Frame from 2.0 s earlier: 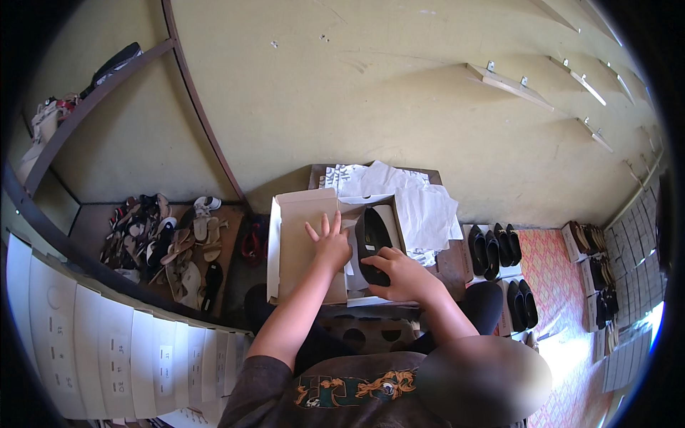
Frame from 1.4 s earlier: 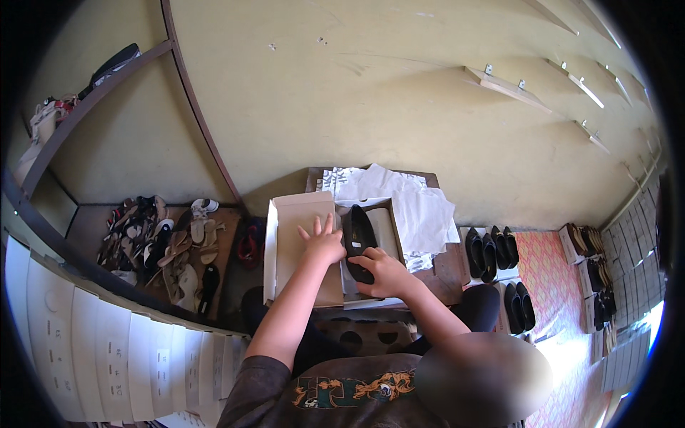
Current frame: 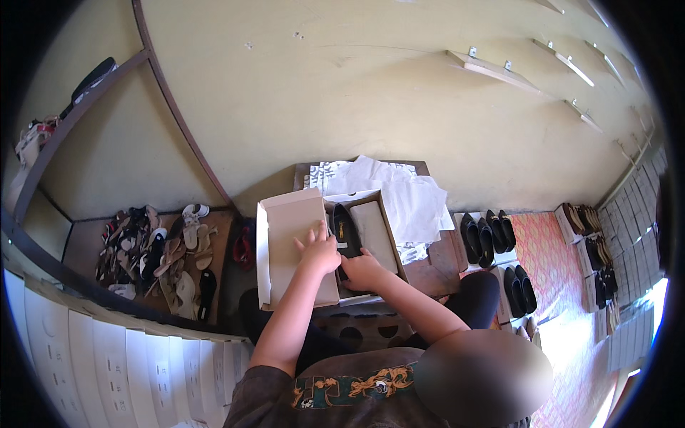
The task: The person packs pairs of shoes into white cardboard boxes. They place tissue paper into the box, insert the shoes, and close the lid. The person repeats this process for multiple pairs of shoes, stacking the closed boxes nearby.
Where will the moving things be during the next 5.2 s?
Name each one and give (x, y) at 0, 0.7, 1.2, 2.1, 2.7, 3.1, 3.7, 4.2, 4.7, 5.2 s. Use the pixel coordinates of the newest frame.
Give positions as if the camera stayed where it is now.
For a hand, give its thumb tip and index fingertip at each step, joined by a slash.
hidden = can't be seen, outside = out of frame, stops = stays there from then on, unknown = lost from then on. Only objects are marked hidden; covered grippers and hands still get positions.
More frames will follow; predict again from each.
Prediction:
white MAHKOTA shoe box: (351, 247) (355, 248) (366, 241) (373, 240) (371, 243) (367, 245) (347, 247) (249, 307) outside outside
left hand: (336, 255)/(333, 239) (273, 264)/(255, 244) (312, 242)/(307, 213) (382, 276)/(381, 256) (381, 281)/(380, 262) (339, 267)/(327, 256) (321, 287)/(310, 271) (299, 385)/(233, 358) outside outside
right hand: (346, 285)/(343, 260) (392, 255)/(396, 236) (400, 256)/(395, 248) (398, 260)/(401, 251) (395, 265)/(397, 257) (398, 264)/(395, 259) (391, 272)/(382, 258) (373, 304)/(337, 273) (332, 426)/(257, 427) outside/(194, 423)

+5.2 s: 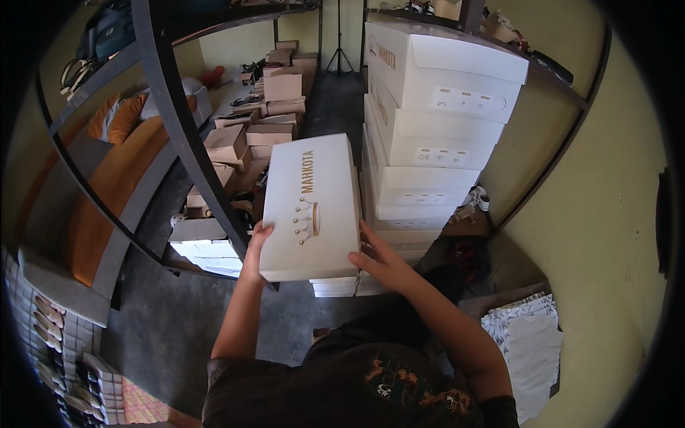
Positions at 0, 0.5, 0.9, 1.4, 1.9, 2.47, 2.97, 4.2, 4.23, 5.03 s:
white MAHKOTA shoe box: (311, 207) (328, 194) (331, 191) (342, 194) hidden hidden hidden hidden hidden hidden
left hand: (271, 228)/(280, 217) (293, 203)/(303, 201) (293, 203)/(300, 202) (395, 284)/(402, 285) (498, 379)/(498, 382) outside outside outside outside outside
right hand: (351, 259)/(360, 219) (356, 243)/(364, 233) (360, 243)/(370, 261) (408, 287)/(410, 297) (517, 416)/(510, 411) outside outside outside outside outside

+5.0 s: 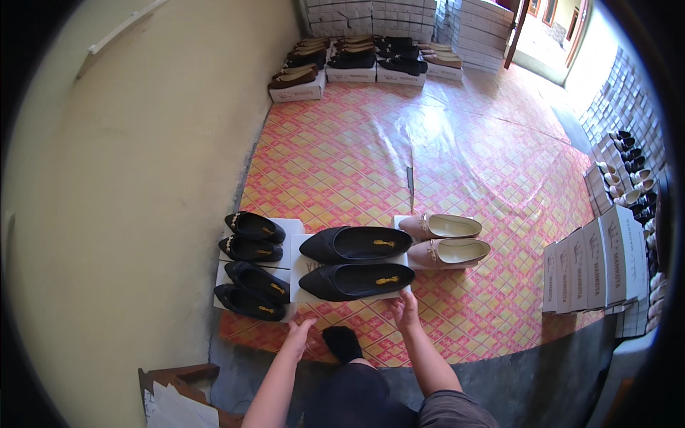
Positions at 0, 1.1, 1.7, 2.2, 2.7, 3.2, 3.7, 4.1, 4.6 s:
white MAHKOTA shoe box: (349, 270) outside outside outside outside outside outside stops
pair of black pointed flats: (356, 263) outside outside outside outside outside outside outside outside
left hand: (313, 320)/(304, 316) outside outside outside outside outside outside outside outside
right hand: (404, 291)/(397, 285) outside outside outside outside outside outside outside outside

